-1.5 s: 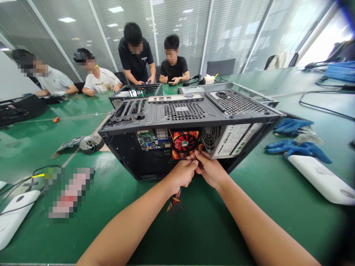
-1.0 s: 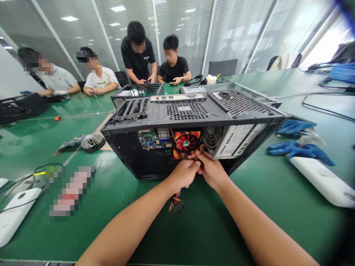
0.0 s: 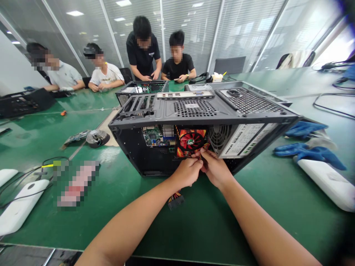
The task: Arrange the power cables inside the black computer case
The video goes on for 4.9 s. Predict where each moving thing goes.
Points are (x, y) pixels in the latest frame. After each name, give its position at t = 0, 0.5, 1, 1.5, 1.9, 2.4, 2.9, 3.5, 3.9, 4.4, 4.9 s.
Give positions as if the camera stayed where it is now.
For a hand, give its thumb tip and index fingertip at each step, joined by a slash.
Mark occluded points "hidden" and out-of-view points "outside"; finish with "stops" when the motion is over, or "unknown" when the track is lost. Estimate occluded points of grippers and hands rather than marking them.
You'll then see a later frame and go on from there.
multicolored power cable bundle with black connector: (191, 168) (199, 159) (192, 169) (191, 170) (191, 170) (191, 169) (191, 169) (191, 170) (190, 173) (197, 161) (192, 173)
left hand: (201, 161)/(203, 172) (199, 165)/(196, 164) (201, 162)/(204, 173) (200, 163)/(201, 172) (199, 163)/(200, 169) (201, 163)/(204, 173) (201, 161)/(204, 171) (199, 163)/(201, 169) (196, 164)/(204, 171) (197, 168)/(197, 169) (196, 164)/(207, 172)

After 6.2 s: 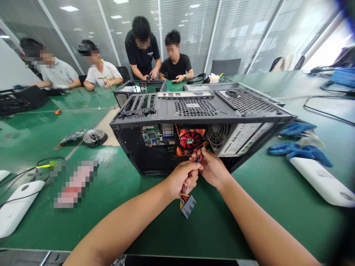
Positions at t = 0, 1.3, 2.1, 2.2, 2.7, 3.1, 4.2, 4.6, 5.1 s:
multicolored power cable bundle with black connector: (192, 171) (189, 170) (194, 164) stops
left hand: (200, 164)/(201, 168) (200, 163)/(198, 171) (197, 166)/(198, 167) (196, 166)/(196, 165) (199, 166)/(198, 175) (197, 167)/(195, 167) (199, 168)/(198, 175) (199, 168)/(198, 174) (201, 167)/(200, 177)

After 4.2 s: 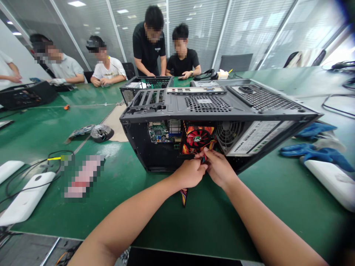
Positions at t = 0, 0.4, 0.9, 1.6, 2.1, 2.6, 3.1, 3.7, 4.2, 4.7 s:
left hand: (206, 167)/(204, 173) (206, 166)/(205, 172) (208, 165)/(207, 175) (204, 166)/(201, 167) (211, 161)/(209, 171) (202, 166)/(197, 165) (208, 161)/(209, 169) (207, 163)/(209, 170) (204, 158)/(206, 167) (209, 163)/(210, 169)

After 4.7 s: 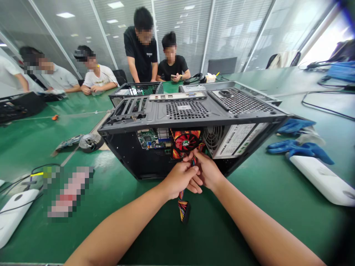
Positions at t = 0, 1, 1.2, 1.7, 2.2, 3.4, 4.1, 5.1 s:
multicolored power cable bundle with black connector: (192, 167) (191, 167) (192, 167) (193, 163) (193, 165) (186, 159) (183, 159) (198, 147)
thin yellow and black twisted cable: (171, 136) (171, 136) (171, 136) (171, 136) (171, 136) (171, 136) (170, 148) (161, 146)
left hand: (198, 167)/(199, 174) (196, 167)/(198, 173) (195, 165)/(198, 174) (192, 167)/(190, 166) (195, 168)/(194, 171) (180, 157)/(173, 155) (169, 148)/(169, 150) (164, 151)/(164, 156)
right hand: (194, 148)/(191, 157) (193, 149)/(192, 157) (194, 149)/(191, 157) (195, 148)/(193, 157) (194, 148)/(192, 157) (186, 164)/(186, 168) (183, 162)/(181, 164) (160, 138)/(160, 144)

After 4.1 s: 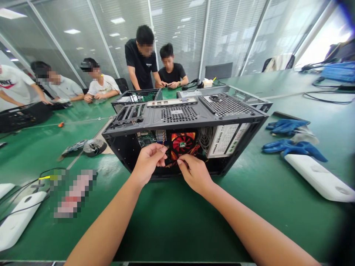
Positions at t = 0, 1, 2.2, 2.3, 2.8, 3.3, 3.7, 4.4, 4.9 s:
multicolored power cable bundle with black connector: (180, 159) (193, 147) stops
thin yellow and black twisted cable: (167, 149) (159, 147) (159, 148) (159, 148) (158, 150) (158, 150) (158, 149) (161, 148) (162, 147)
left hand: (166, 149)/(166, 151) (161, 152)/(162, 157) (158, 152)/(159, 156) (157, 152)/(158, 155) (158, 153)/(156, 157) (159, 155)/(156, 155) (158, 155)/(160, 155) (165, 152)/(164, 155) (167, 151)/(163, 156)
right hand: (180, 161)/(178, 164) (158, 139)/(158, 145) (159, 139)/(160, 146) (158, 139)/(159, 146) (156, 145)/(161, 151) (157, 145)/(165, 151) (157, 145)/(165, 151) (160, 145)/(166, 152) (162, 145)/(168, 151)

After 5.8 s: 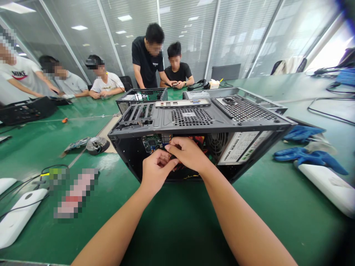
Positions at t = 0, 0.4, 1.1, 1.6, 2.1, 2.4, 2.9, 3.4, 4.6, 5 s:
left hand: (176, 160)/(170, 160) (167, 157)/(169, 157) (170, 159)/(168, 158) (165, 156)/(166, 158) (164, 156)/(166, 155) (166, 158)/(163, 157) (164, 156)/(165, 156) (164, 156)/(166, 158) (165, 155)/(165, 158) (168, 155)/(168, 159)

